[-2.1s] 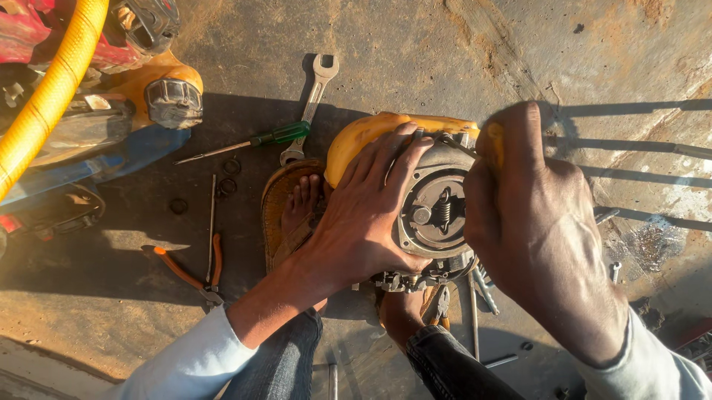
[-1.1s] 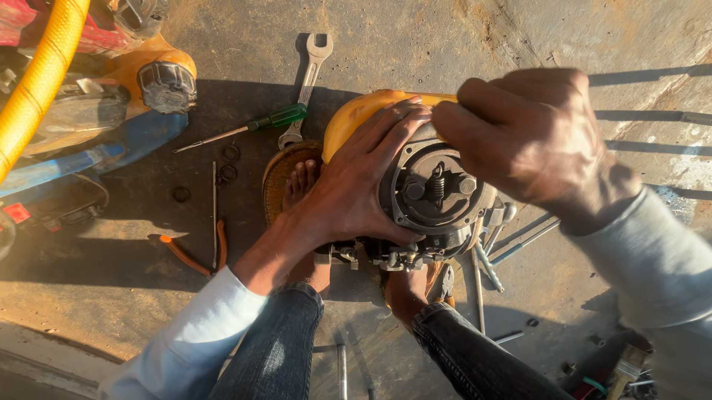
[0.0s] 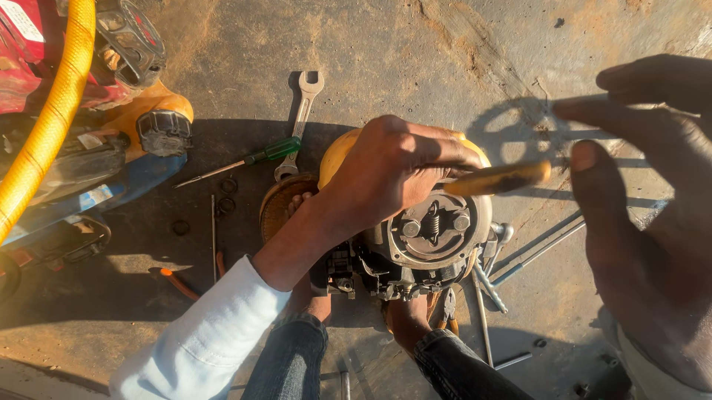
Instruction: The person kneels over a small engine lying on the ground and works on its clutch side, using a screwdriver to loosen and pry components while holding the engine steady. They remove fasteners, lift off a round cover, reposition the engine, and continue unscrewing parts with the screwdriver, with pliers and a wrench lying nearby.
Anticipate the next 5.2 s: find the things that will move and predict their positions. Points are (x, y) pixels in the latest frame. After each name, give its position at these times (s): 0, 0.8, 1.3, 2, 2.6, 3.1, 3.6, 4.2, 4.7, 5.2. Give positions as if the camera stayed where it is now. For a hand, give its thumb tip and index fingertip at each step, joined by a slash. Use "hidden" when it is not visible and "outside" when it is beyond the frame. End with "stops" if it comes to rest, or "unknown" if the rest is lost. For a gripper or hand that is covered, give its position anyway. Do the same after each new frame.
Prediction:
yellow T-handle screwdriver: (497, 179) (500, 177) (493, 169) (502, 174) (491, 168) (476, 194) (499, 185) (509, 170) (501, 176) (517, 166)
left hand: (452, 164)/(474, 158) (459, 170)/(471, 154) (432, 173)/(469, 164) (441, 182)/(470, 167) (433, 168)/(467, 165) (459, 176)/(475, 172) (479, 175)/(471, 160) (474, 169)/(467, 158) (459, 164)/(474, 162) (445, 160)/(484, 156)
right hand: (557, 144)/(557, 107) (540, 173)/(555, 131) (576, 195)/(541, 210) (531, 163)/(491, 184) (542, 206)/(497, 202) (510, 217)/(489, 180) (491, 215)/(520, 135) (509, 218)/(528, 145) (554, 204)/(525, 203) (544, 187)/(510, 196)

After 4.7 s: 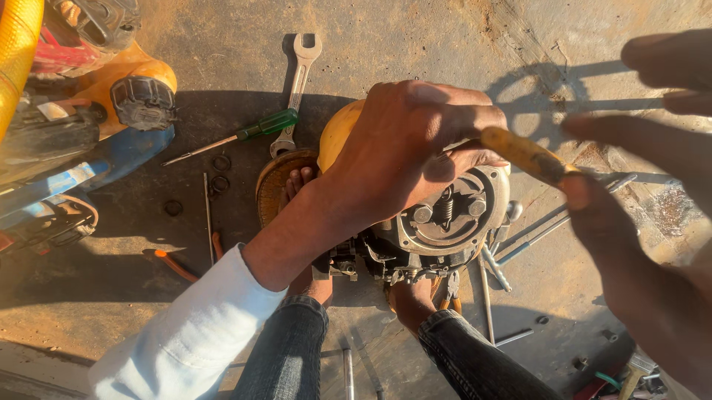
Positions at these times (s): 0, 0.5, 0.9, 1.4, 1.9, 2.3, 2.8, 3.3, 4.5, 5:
yellow T-handle screwdriver: (530, 158) (552, 147) (563, 133) (530, 177) (573, 131) (556, 183) (565, 181) (564, 178) (557, 180) (598, 181)
left hand: (479, 143)/(498, 141) (463, 139)/(510, 134) (498, 150)/(519, 130) (486, 143)/(506, 136) (464, 174)/(528, 139) (505, 158)/(498, 152) (483, 164)/(516, 156) (474, 169)/(531, 163) (513, 151)/(515, 133) (471, 150)/(497, 137)
right hand: (593, 192)/(558, 191) (585, 172)/(543, 183) (523, 218)/(504, 172) (511, 213)/(530, 116) (561, 208)/(539, 193) (545, 225)/(592, 147) (603, 179)/(601, 191) (562, 225)/(555, 196) (533, 200)/(577, 142) (570, 190)/(588, 152)

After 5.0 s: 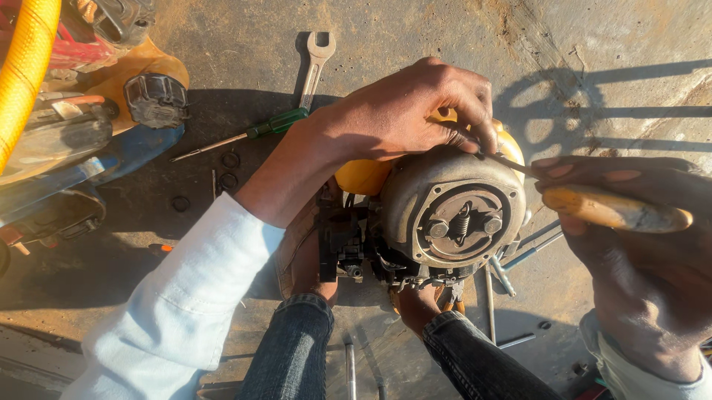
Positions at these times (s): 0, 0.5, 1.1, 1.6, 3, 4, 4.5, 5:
yellow T-handle screwdriver: (612, 209) (659, 198) (639, 191) (636, 189) (533, 256) (550, 148) (571, 142) (566, 152)
left hand: (482, 167)/(510, 156) (488, 163)/(514, 160) (504, 167)/(515, 147) (510, 163)/(520, 144) (498, 166)/(505, 145) (506, 173)/(536, 150) (512, 171)/(535, 156) (514, 169)/(539, 158)
right hand: (583, 216)/(603, 179) (620, 213)/(614, 192) (597, 196)/(612, 178) (599, 199)/(612, 182) (495, 252)/(506, 244) (504, 121)/(518, 101) (527, 113)/(534, 96) (528, 136)/(530, 116)

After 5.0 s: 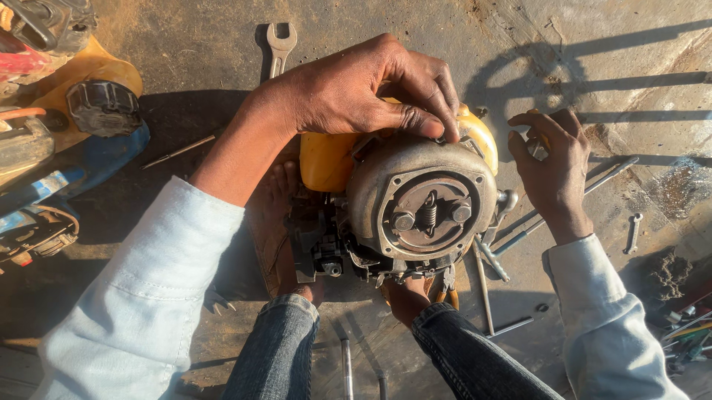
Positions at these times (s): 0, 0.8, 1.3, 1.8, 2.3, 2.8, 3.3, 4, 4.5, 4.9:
yellow T-handle screwdriver: (538, 133) (523, 138) (518, 143) (523, 138) (530, 132) (555, 116) (536, 110) stops
left hand: (468, 158)/(494, 144) (464, 160)/(479, 138) (467, 160)/(485, 136) (468, 159)/(483, 137) (475, 167)/(487, 140) (468, 156)/(488, 133) (460, 151)/(483, 128) (451, 150)/(472, 127) (460, 152)/(470, 123) (464, 141)/(478, 117)
right hand: (500, 119)/(500, 97) (491, 130)/(490, 108) (486, 135)/(487, 111) (497, 135)/(493, 113) (502, 137)/(498, 113) (517, 132)/(519, 110) (497, 144)/(498, 113) (500, 148)/(501, 119) stops

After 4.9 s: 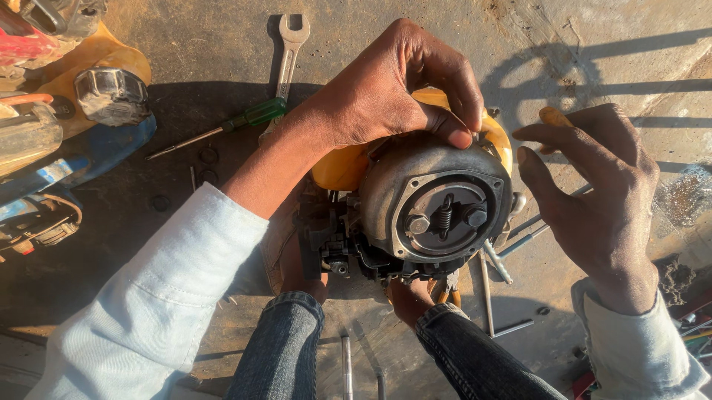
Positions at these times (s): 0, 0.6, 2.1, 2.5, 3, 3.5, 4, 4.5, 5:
small engine with yellow fuel tank: (421, 188) (421, 188) (403, 185) (404, 184) (407, 183) (407, 178) (402, 185) (381, 184) (401, 180)
yellow T-handle screwdriver: (557, 122) (536, 125) (478, 136) (478, 141) (459, 181) (437, 226) (412, 276) (365, 273) (343, 320)
small metal bolt: (475, 136) (467, 138) (443, 134) (440, 131) (516, 133) hidden hidden hidden hidden
left hand: (486, 150)/(503, 126) (412, 131)/(491, 93) (447, 199)/(446, 119) (447, 199)/(447, 117) (452, 196)/(452, 110) (424, 187)/(418, 103) (368, 270)/(353, 190) (352, 270)/(340, 190) (345, 260)/(321, 190)
right hand: (522, 156)/(524, 129) (472, 151)/(485, 115) (456, 143)/(466, 121) (444, 133)/(462, 118) (521, 134)/(528, 123) (592, 136)/(582, 100) (416, 264)/(403, 246) (377, 285)/(359, 269) (333, 310)/(332, 291)

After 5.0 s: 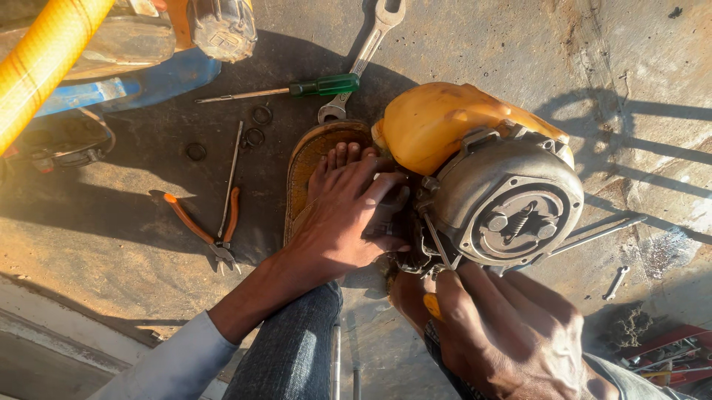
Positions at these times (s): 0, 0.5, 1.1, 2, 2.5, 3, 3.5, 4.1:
small engine with yellow fuel tank: (485, 184) (485, 178) (484, 175) (484, 177) (495, 184) (501, 178) stops
yellow T-handle screwdriver: (443, 304) (466, 296) (466, 292) (458, 263) (492, 311) (493, 281) (488, 281) (471, 284)
left hand: (404, 249)/(400, 177) (393, 236)/(404, 177) (395, 241)/(403, 177) (401, 247)/(409, 178) (396, 234)/(419, 161) (443, 270)/(479, 254) (466, 249)/(467, 236) (469, 265)/(468, 245)
right hand: (423, 293)/(443, 274) (426, 251)/(446, 268) (417, 249)/(432, 266) (407, 253)/(422, 256) (431, 335)/(425, 327) (473, 326)/(484, 269) (487, 318)/(500, 254) (515, 301)/(515, 247)

